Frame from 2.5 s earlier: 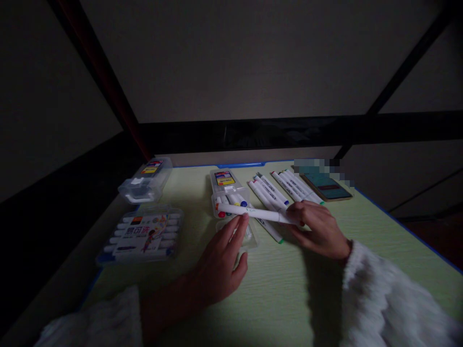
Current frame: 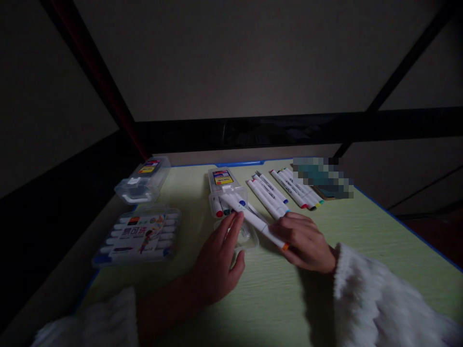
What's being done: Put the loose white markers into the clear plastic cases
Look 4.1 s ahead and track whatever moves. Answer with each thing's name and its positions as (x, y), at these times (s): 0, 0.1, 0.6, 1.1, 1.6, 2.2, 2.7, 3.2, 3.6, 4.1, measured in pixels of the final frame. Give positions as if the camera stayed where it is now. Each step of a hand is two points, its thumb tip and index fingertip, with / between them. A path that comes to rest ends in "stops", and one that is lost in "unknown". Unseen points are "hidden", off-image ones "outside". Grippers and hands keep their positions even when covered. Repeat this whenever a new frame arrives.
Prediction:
white marker with orange ends: (251, 218) (251, 218) (248, 217) (246, 216) (245, 214) (244, 213) (242, 214) stops
right hand: (276, 239)/(266, 238) (276, 240)/(266, 238) (273, 241)/(261, 236) (269, 240)/(257, 233) (261, 232)/(254, 227) (258, 230)/(252, 226) (256, 231)/(248, 225) stops

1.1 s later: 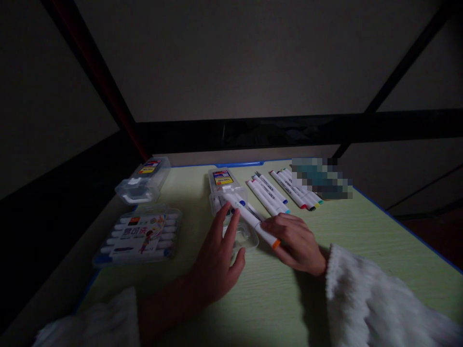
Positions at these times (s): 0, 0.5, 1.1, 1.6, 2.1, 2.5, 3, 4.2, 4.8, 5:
white marker with orange ends: (247, 216) (245, 214) (244, 214) (242, 214) (241, 214) (241, 213) (240, 215) (235, 218) stops
right hand: (269, 240)/(257, 233) (261, 232)/(254, 227) (258, 230)/(252, 226) (256, 231)/(248, 225) (254, 231)/(246, 223) (254, 231)/(247, 224) (254, 234)/(245, 225) (249, 241)/(240, 233) (246, 247)/(240, 236) (247, 247)/(241, 236)

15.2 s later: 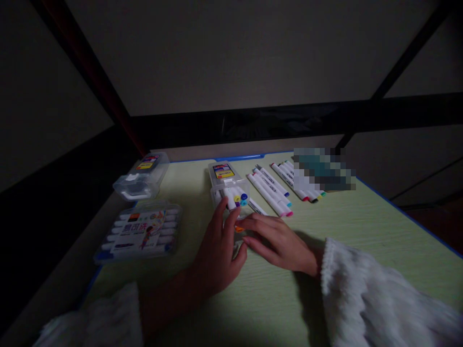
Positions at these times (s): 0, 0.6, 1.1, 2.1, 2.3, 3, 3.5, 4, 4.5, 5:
white marker with orange ends: (232, 207) (232, 207) (232, 207) (233, 208) (233, 208) (232, 208) (232, 206) (232, 203) (230, 201) (228, 196)
right hand: (245, 241)/(235, 232) (245, 241)/(233, 230) (244, 241)/(233, 232) (244, 241)/(235, 233) (244, 241)/(235, 232) (245, 240)/(235, 232) (247, 239)/(235, 228) (250, 236)/(236, 229) (250, 234)/(233, 225) (250, 231)/(233, 216)

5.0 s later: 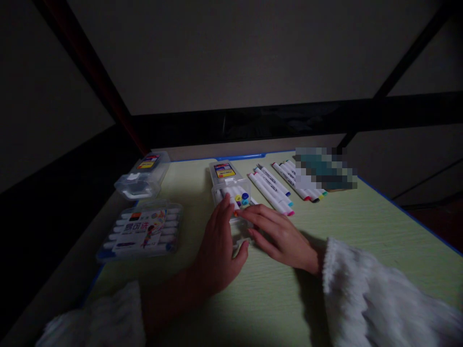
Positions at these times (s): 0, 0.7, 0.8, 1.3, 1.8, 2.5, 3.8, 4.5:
left hand: (241, 238)/(238, 204) (241, 237)/(239, 203) (241, 237)/(239, 203) (241, 236)/(234, 200) (241, 236)/(234, 200) (242, 236)/(233, 200) (242, 237)/(239, 203) (246, 247)/(247, 264)
right hand: (251, 231)/(235, 216) (250, 230)/(234, 210) (250, 230)/(234, 210) (250, 228)/(241, 215) (247, 233)/(236, 211) (247, 234)/(234, 214) (250, 233)/(243, 234) (254, 231)/(255, 238)

